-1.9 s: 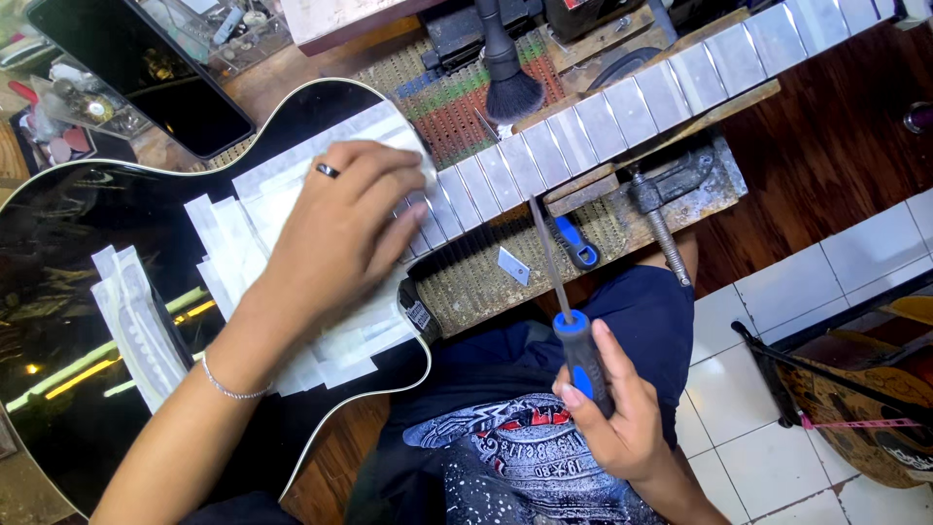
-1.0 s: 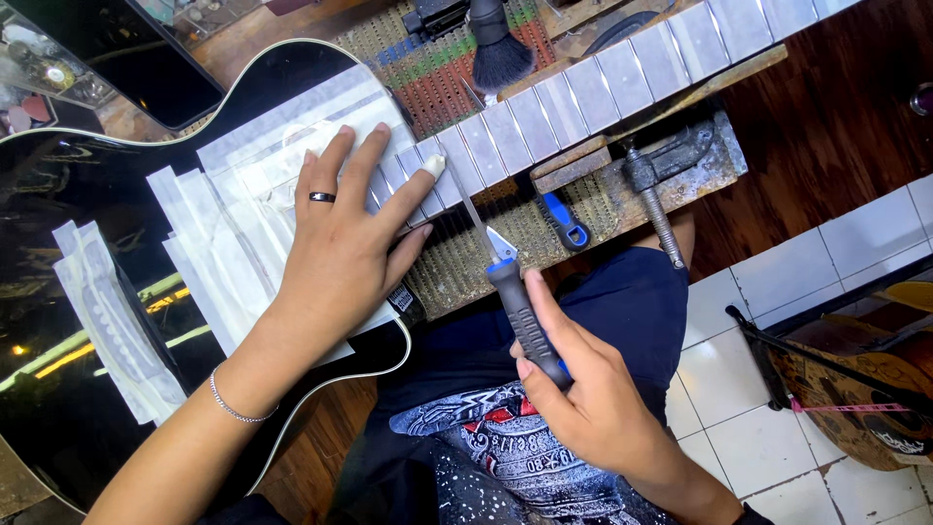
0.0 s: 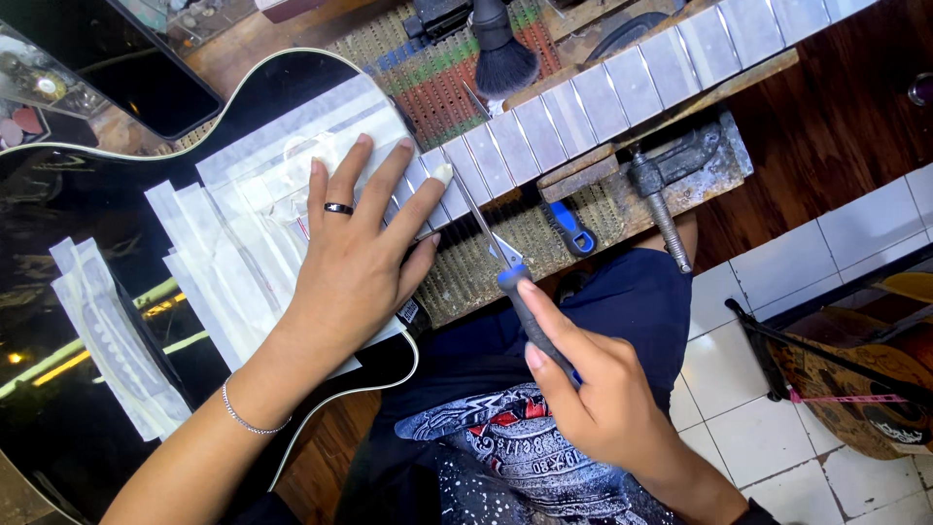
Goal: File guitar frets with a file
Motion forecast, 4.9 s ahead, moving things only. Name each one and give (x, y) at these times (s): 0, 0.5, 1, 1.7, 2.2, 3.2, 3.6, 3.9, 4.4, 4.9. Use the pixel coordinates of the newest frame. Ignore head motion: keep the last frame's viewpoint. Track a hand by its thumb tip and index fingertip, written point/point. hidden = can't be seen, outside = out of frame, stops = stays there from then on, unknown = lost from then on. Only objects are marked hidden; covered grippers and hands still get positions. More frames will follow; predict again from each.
file with blue and gray handle: (512, 277) (496, 247) (516, 282) (525, 281) (510, 274) (495, 251) (493, 248) (499, 256) (513, 280) (489, 232)
right hand: (535, 354)/(526, 286) (522, 327)/(512, 255) (541, 364)/(535, 294) (566, 352)/(550, 279) (524, 357)/(530, 286) (508, 325)/(504, 268) (513, 329)/(511, 270) (515, 332)/(513, 269) (529, 353)/(528, 293) (509, 310)/(497, 242)

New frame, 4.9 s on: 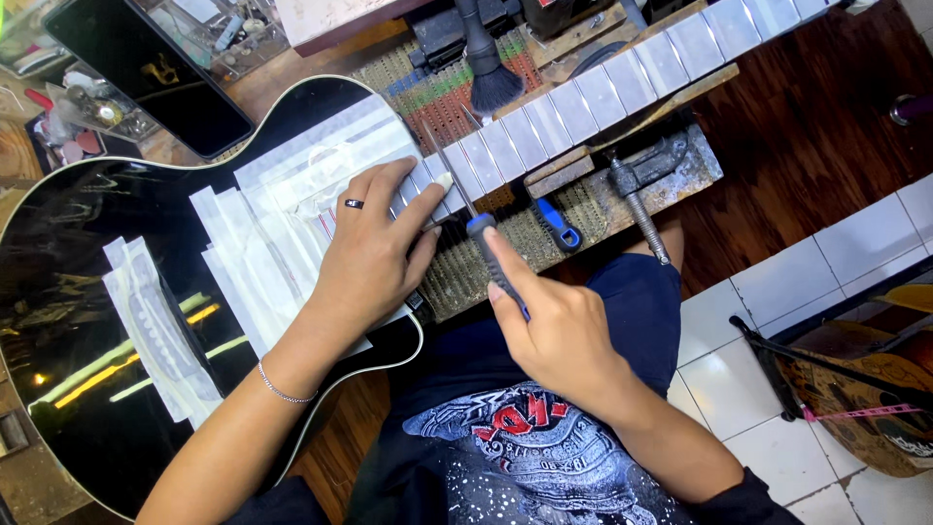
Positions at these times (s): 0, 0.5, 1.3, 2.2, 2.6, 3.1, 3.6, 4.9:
file with blue and gray handle: (480, 225) (535, 285) (528, 298) (529, 289) (532, 272) (515, 281) (505, 251) (516, 293)
left hand: (432, 229)/(439, 191) (431, 228)/(444, 210) (428, 233)/(450, 215) (432, 230)/(451, 213) (429, 230)/(451, 212) (436, 227)/(446, 212) (437, 225)/(440, 204) (432, 242)/(451, 225)
right hand: (499, 293)/(487, 234) (563, 348)/(556, 290) (555, 361)/(548, 303) (559, 348)/(552, 293) (568, 327)/(557, 272) (543, 340)/(535, 285) (545, 303)/(529, 248) (533, 358)/(534, 309)

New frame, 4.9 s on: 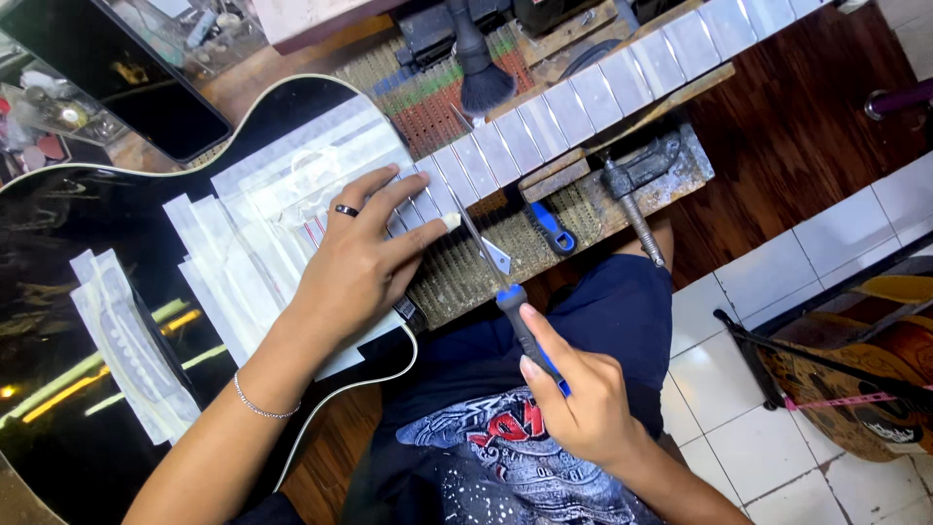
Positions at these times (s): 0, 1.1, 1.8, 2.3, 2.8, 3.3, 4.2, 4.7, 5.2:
file with blue and gray handle: (510, 296) (519, 291) (532, 287) (505, 293) (530, 263) (509, 239) (516, 246) (513, 241) (509, 250)
left hand: (422, 244)/(442, 226) (424, 236)/(445, 218) (422, 231)/(437, 213) (423, 227)/(436, 207) (433, 223)/(438, 181) (439, 217)/(447, 167) stops
right hand: (529, 363)/(530, 312) (538, 357)/(540, 305) (571, 343)/(554, 289) (533, 352)/(526, 298) (566, 320)/(553, 264) (539, 303)/(526, 243) (551, 318)/(536, 261) (542, 305)/(531, 242) (527, 316)/(521, 262)

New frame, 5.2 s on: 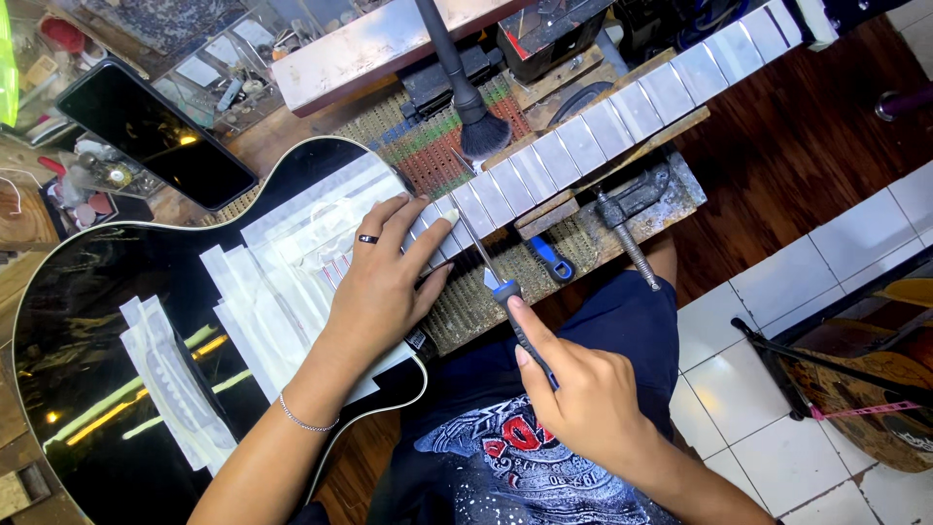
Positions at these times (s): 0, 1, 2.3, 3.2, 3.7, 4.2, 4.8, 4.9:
file with blue and gray handle: (506, 292) (492, 268) (533, 322) (540, 321) (538, 323) (538, 325) (516, 293) (527, 298)
left hand: (447, 262)/(447, 221) (445, 262)/(447, 224) (442, 273)/(461, 250) stops
right hand: (525, 352)/(517, 303) (509, 330)/(497, 274) (560, 381)/(552, 328) (580, 372)/(567, 321) (578, 372)/(561, 324) (568, 378)/(561, 330) (544, 350)/(534, 298) (565, 347)/(549, 297)

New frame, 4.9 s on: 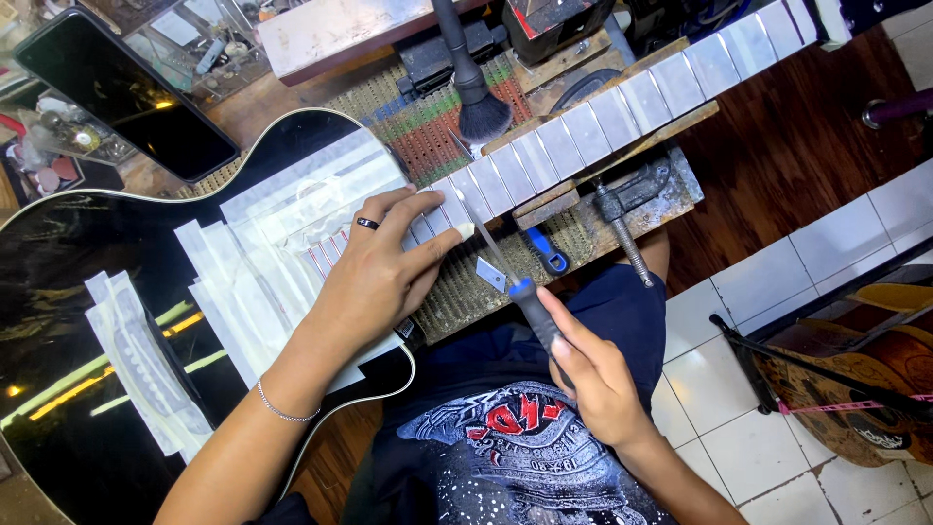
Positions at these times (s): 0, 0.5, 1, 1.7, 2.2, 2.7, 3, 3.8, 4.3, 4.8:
file with blue and gray handle: (522, 290) (529, 309) (517, 313) (509, 297) (518, 313) (519, 314) (504, 284) (520, 325) (521, 308) (513, 267)
right hand: (559, 342)/(544, 290) (569, 360)/(553, 310) (535, 372)/(533, 329) (525, 353)/(523, 311) (536, 373)/(536, 326) (538, 373)/(536, 329) (523, 346)/(521, 300) (536, 384)/(533, 340) (540, 371)/(540, 324) (537, 333)/(530, 283)

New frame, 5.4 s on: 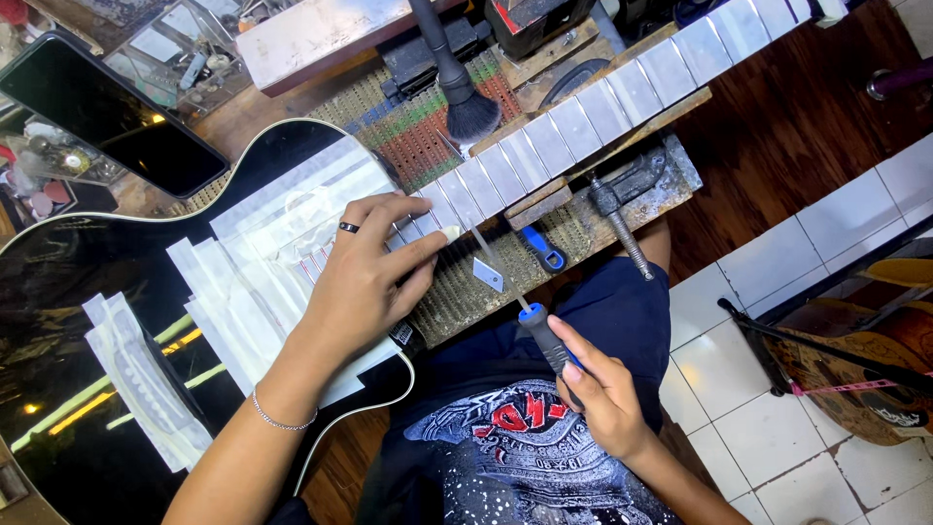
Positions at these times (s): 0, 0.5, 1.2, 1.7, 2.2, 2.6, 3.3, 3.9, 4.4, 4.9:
file with blue and gray handle: (532, 315) (526, 306) (542, 280) (544, 284) (541, 294) (536, 292) (512, 247) (536, 266) (518, 260) (514, 274)
left hand: (432, 255)/(442, 240) (432, 261)/(447, 241) (440, 252)/(454, 216) (441, 253)/(451, 213) (434, 245)/(453, 211) (436, 248)/(457, 209) stops
right hand: (571, 367)/(556, 318) (562, 358)/(549, 311) (579, 332)/(558, 283) (584, 334)/(568, 279) (577, 350)/(562, 298) (559, 356)/(554, 299) (543, 306)/(533, 250) (577, 316)/(556, 263) (555, 314)/(536, 261) (527, 333)/(516, 281)

